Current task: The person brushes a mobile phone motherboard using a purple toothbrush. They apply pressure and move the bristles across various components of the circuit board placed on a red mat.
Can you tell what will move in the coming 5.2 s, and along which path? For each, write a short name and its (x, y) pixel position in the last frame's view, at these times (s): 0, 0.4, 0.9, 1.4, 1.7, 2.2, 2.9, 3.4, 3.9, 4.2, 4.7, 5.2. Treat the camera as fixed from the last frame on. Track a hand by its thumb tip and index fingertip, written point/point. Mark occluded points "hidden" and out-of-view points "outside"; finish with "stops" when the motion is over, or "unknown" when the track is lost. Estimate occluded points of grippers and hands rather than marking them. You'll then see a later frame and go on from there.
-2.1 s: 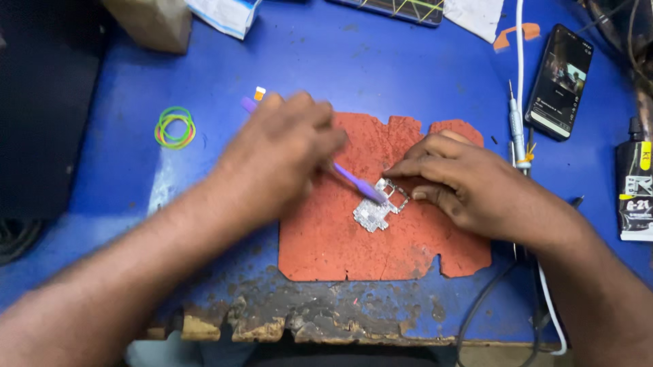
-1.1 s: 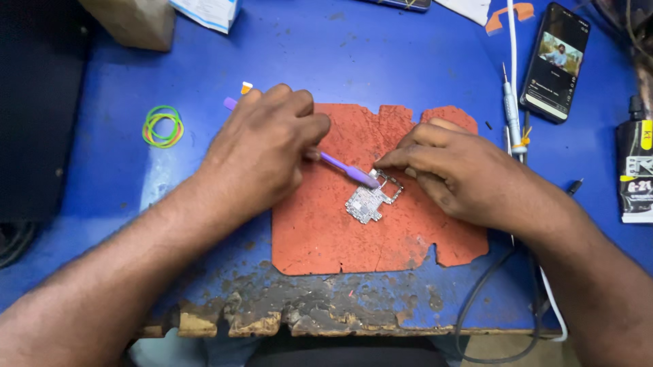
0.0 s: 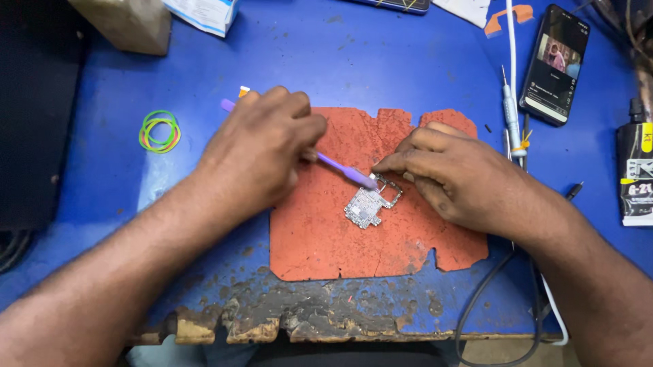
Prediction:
purple toothbrush: (300, 146) (313, 161) (300, 148) (311, 160) (307, 159) (322, 180) (301, 151) (313, 164) (326, 181) (325, 178) (326, 179) (312, 163)
left hand: (311, 145)/(305, 150) (319, 166)/(325, 164) (301, 149)/(305, 151) (319, 167)/(325, 162) (313, 169)/(322, 162) (322, 192)/(339, 184) (306, 158)/(308, 161) (320, 172)/(332, 163) (332, 183)/(333, 184) (328, 182)/(339, 180) (335, 181)/(339, 183) (321, 170)/(326, 163)

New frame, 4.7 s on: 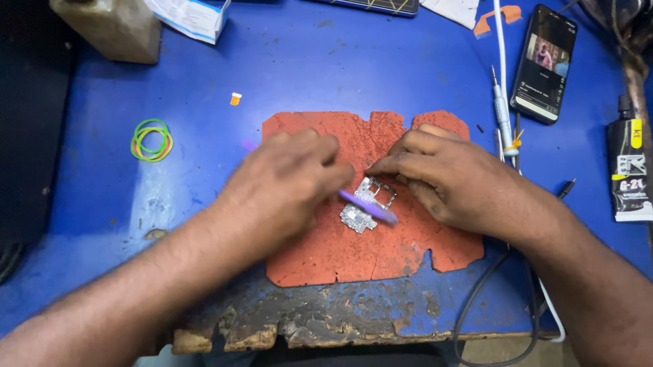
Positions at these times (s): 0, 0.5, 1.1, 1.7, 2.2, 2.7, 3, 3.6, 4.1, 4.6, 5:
purple toothbrush: (320, 182) (306, 167) (307, 166) (310, 173) (293, 154) (305, 172) (304, 171) (300, 170) (303, 174) (294, 159) (296, 161)
left hand: (329, 184)/(333, 186) (315, 174)/(320, 166) (315, 174)/(323, 166) (312, 175)/(324, 172) (291, 159)/(296, 159) (310, 177)/(313, 175) (311, 174)/(312, 173) (307, 171)/(314, 167) (311, 176)/(316, 173) (298, 160)/(301, 161) (304, 167)/(308, 165)

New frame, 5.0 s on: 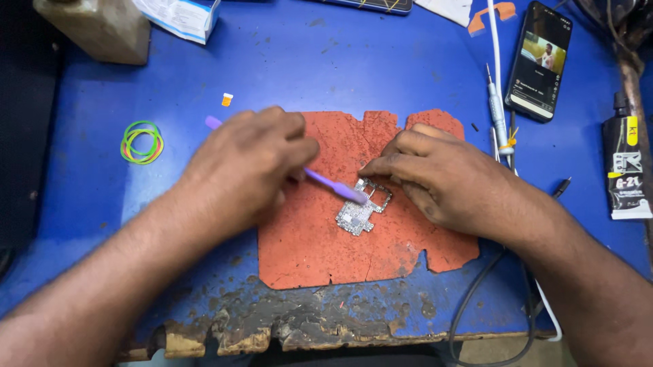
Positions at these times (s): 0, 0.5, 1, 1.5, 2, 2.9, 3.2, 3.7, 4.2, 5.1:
purple toothbrush: (287, 162) (294, 172) (306, 185) (285, 162) (310, 185) (305, 179) (305, 176) (288, 159) (305, 184) (298, 180)
left hand: (296, 169)/(299, 166) (298, 180)/(310, 172) (308, 196)/(317, 187) (288, 168)/(290, 167) (308, 200)/(316, 190) (303, 185)/(319, 177) (311, 185)/(319, 178) (289, 159)/(298, 162) (313, 188)/(314, 187) (304, 194)/(316, 181)

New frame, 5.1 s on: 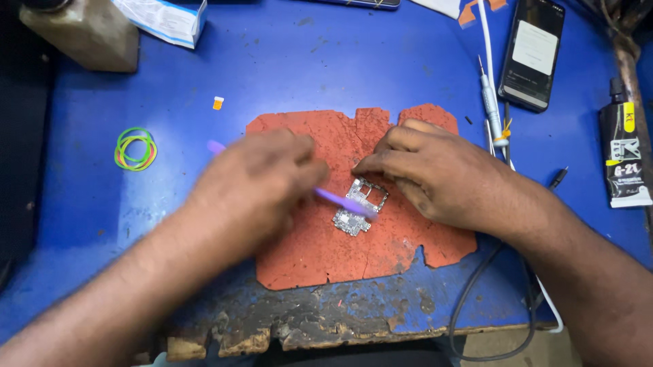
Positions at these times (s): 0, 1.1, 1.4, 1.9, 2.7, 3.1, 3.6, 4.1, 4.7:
purple toothbrush: (293, 181) (281, 167) (280, 164) (283, 162) (305, 189) (290, 165) (303, 188) (292, 172) (294, 175)
left hand: (300, 195)/(311, 181) (285, 180)/(293, 168) (290, 172)/(292, 164) (290, 170)/(290, 166) (310, 191)/(314, 187) (297, 168)/(301, 165) (315, 200)/(319, 194) (299, 176)/(314, 173) (308, 183)/(312, 180)
right hand: (386, 185)/(360, 171) (587, 35)/(565, 47) (597, 32)/(570, 45) (610, 33)/(581, 45) (405, 163)/(389, 157) (397, 175)/(384, 166) (387, 176)/(377, 170) stops

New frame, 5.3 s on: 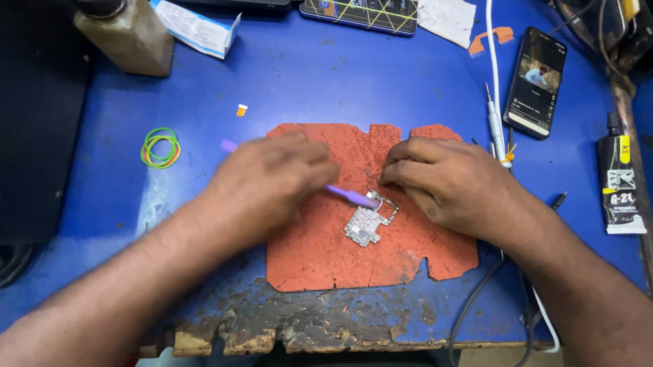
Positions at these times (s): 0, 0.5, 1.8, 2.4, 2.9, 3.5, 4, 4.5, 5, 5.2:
purple toothbrush: (301, 176) (307, 180) (300, 177) (299, 179) (299, 175) (294, 170) (316, 197) (304, 179) (296, 174) (287, 164)
phone motherboard: (369, 219) (371, 220) (373, 222) (372, 222) (372, 220) (373, 220) (374, 223) (379, 224) (379, 226) (374, 234)
left hand: (302, 185)/(321, 183) (315, 183)/(330, 180) (306, 183)/(319, 182) (308, 187)/(316, 185) (306, 181)/(320, 177) (300, 179)/(304, 174) (331, 206)/(336, 200) (316, 185)/(321, 183) (307, 185)/(309, 180) (286, 173)/(294, 165)
right hand: (393, 193)/(389, 180) (397, 192)/(389, 180) (395, 190)/(387, 180) (396, 190)/(387, 181) (394, 192)/(388, 181) (397, 191)/(387, 181) (396, 191)/(388, 179) (396, 189)/(387, 180) (403, 220)/(382, 190) (398, 245)/(374, 206)

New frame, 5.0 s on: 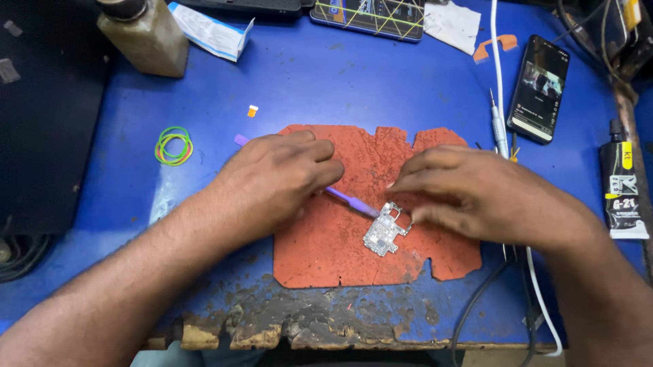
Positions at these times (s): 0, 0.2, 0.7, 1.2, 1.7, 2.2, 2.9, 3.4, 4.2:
purple toothbrush: (307, 177) (298, 167) (311, 181) (313, 172) (312, 170) (317, 181) (310, 170) (327, 187) (317, 173)
phone motherboard: (387, 229) (381, 238) (364, 212) (367, 212) (364, 209) (363, 212) (364, 210) stops
left hand: (317, 187)/(319, 183) (297, 176)/(306, 168) (304, 194)/(315, 186) (308, 179)/(315, 177) (311, 177)/(332, 170) (312, 189)/(327, 185) (312, 179)/(328, 171) (336, 193)/(345, 192) (324, 177)/(332, 177)
right hand: (410, 224)/(390, 194) (405, 249)/(382, 210) (393, 239)/(381, 192) (395, 235)/(382, 192) (394, 236)/(381, 193) (393, 236)/(382, 194) (393, 233)/(380, 191) (394, 228)/(380, 185) (394, 226)/(379, 186)

